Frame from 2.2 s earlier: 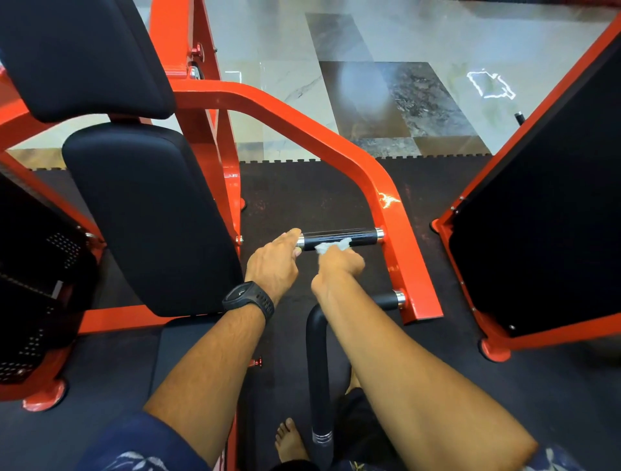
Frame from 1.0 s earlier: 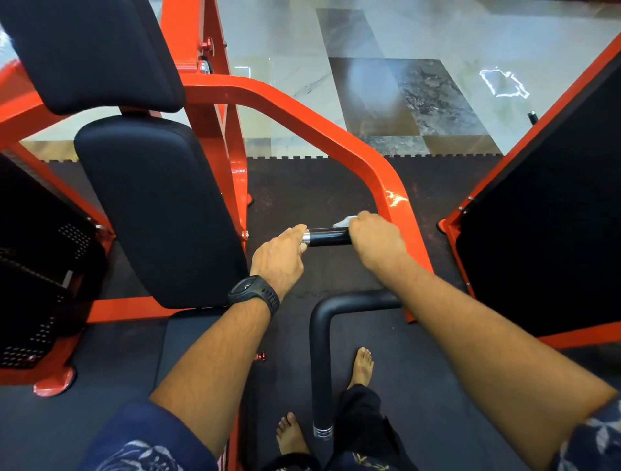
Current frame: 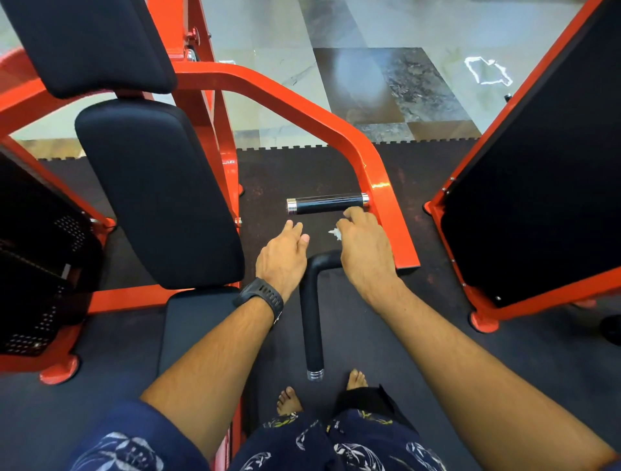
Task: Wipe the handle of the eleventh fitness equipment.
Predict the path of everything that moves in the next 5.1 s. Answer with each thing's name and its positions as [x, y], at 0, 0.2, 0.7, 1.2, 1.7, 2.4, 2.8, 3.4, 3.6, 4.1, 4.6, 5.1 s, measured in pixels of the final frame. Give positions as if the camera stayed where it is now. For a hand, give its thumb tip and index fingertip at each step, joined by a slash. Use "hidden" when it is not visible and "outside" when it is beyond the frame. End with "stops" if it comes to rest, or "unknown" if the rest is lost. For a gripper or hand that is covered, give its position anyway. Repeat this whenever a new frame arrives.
white cleaning wipe: [336, 233] [338, 251] [340, 247] [355, 246] [360, 246] [364, 241] [344, 246] [318, 247] [312, 251] [328, 254] [345, 257] [332, 265]
left hand: [303, 236]/[298, 222] [312, 262]/[305, 247] [306, 291]/[301, 254] [307, 290]/[302, 255] [309, 284]/[304, 253] [315, 291]/[305, 254] [326, 287]/[311, 253] [339, 285]/[324, 260] [312, 282]/[301, 253] [313, 293]/[302, 260] [313, 291]/[300, 259] [323, 307]/[302, 271]
right hand: [354, 245]/[345, 239] [350, 260]/[346, 253] [367, 279]/[351, 247] [377, 267]/[359, 251] [380, 253]/[368, 245] [375, 278]/[361, 249] [349, 275]/[339, 256] [329, 265]/[320, 257] [327, 276]/[318, 263] [359, 258]/[346, 249] [346, 272]/[347, 244] [323, 273]/[323, 273]

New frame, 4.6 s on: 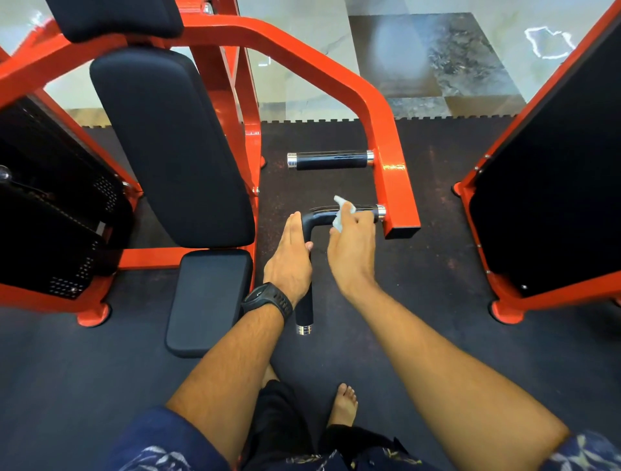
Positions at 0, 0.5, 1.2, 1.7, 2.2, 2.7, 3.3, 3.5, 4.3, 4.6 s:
white cleaning wipe: [342, 211] [327, 218] [288, 250] [302, 218] [295, 238] [311, 252] [312, 281] [314, 299] [304, 309] [291, 302]
left hand: [307, 243]/[296, 211] [311, 256]/[296, 223] [309, 284]/[297, 245] [308, 288]/[290, 251] [319, 302]/[317, 274] [305, 319]/[296, 275] [308, 327]/[292, 276] [309, 327]/[293, 276] [309, 332]/[295, 292] [308, 331]/[302, 314]
right hand: [342, 227]/[344, 198] [317, 226]/[318, 226] [307, 252]/[304, 249] [323, 228]/[310, 223] [310, 255]/[300, 240] [311, 259]/[310, 251] [313, 282]/[309, 280] [318, 293]/[311, 306] [309, 322]/[296, 312] [287, 327]/[296, 320]

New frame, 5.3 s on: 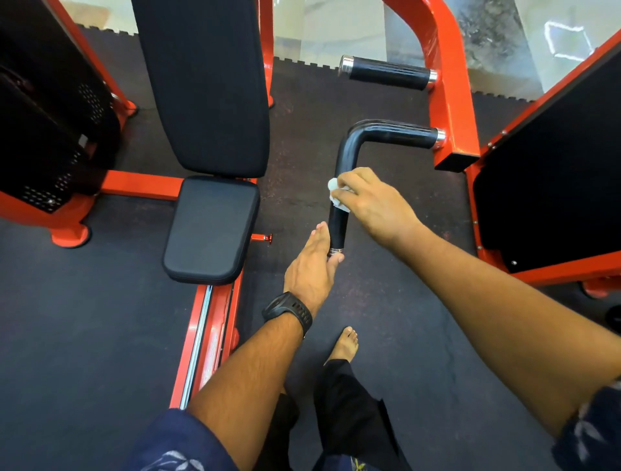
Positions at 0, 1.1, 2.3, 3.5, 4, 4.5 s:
white cleaning wipe: [337, 192] [359, 121] [349, 233] [321, 211] [337, 173] [355, 127]
left hand: [336, 252]/[322, 220] [337, 250]/[322, 217] [335, 254]/[323, 219] [339, 256]/[327, 218] [339, 254]/[324, 207] [339, 254]/[327, 204]
right hand: [342, 211]/[339, 208] [370, 137]/[360, 122] [352, 252]/[342, 255] [335, 235]/[331, 228] [343, 183]/[338, 175] [374, 144]/[364, 134]

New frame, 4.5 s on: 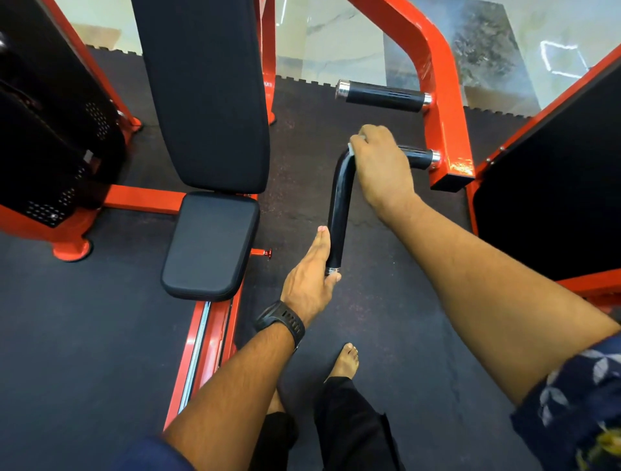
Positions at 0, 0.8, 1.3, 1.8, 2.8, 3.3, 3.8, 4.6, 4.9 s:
white cleaning wipe: [351, 149] [362, 170] [358, 197] [348, 249] [330, 225] [328, 171] [363, 143] [154, 193] hidden
left hand: [335, 274]/[323, 224] [333, 274]/[323, 225] [334, 274]/[324, 224] [335, 276]/[323, 226] [337, 275]/[322, 226] [336, 271]/[324, 217] [333, 257]/[322, 211] [142, 223]/[148, 210] unknown
right hand: [370, 165]/[360, 156] [353, 184]/[346, 185] [355, 216]/[344, 203] [344, 252]/[336, 248] [349, 247]/[332, 232] [338, 191]/[340, 193] [371, 178]/[360, 148] [145, 192]/[172, 218] unknown

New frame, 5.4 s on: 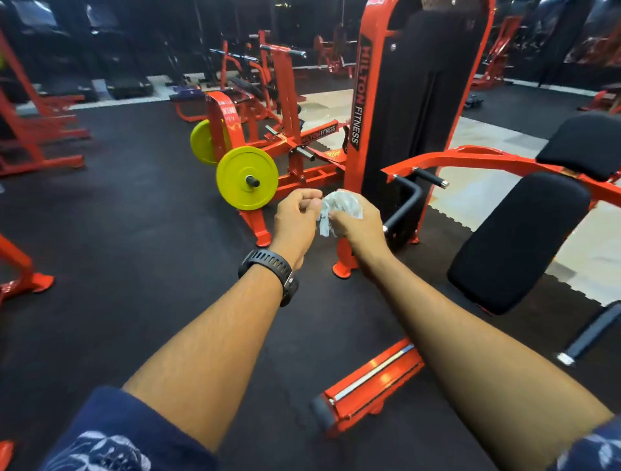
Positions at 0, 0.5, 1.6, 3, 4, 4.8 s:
white cleaning wipe: [339, 209] [255, 188] [351, 154] [404, 175] [418, 184] [414, 183]
left hand: [317, 204]/[323, 197] [246, 185]/[245, 181] [343, 151]/[350, 143] [386, 185]/[406, 169] stops
right hand: [332, 216]/[328, 201] [253, 187]/[252, 182] [354, 158]/[352, 150] [398, 174]/[401, 177] [403, 192]/[409, 188] [405, 188]/[411, 185]

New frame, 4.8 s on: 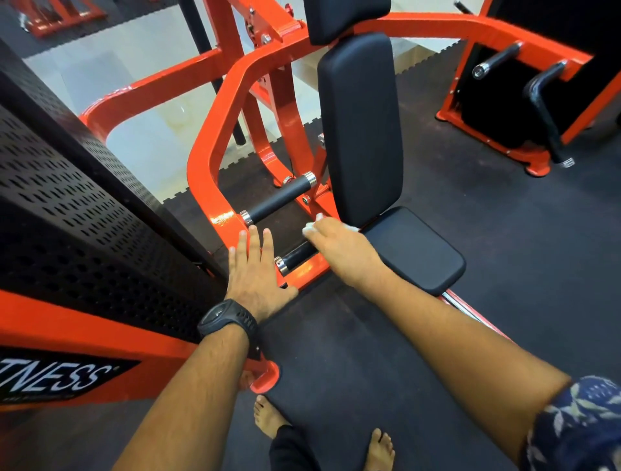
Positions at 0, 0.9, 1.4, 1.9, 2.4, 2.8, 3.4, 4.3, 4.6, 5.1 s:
white cleaning wipe: [315, 224] [350, 238] [373, 271] [385, 287] [329, 223] [328, 221] [357, 240] [396, 290] [385, 281] [384, 278]
right hand: [325, 246]/[313, 233] [361, 248]/[354, 234] [387, 285]/[377, 273] [392, 301]/[388, 280] [324, 260]/[297, 232] [341, 233]/[329, 230] [369, 252]/[361, 230] [390, 287]/[396, 293] [386, 296]/[386, 279] [384, 290]/[386, 283]

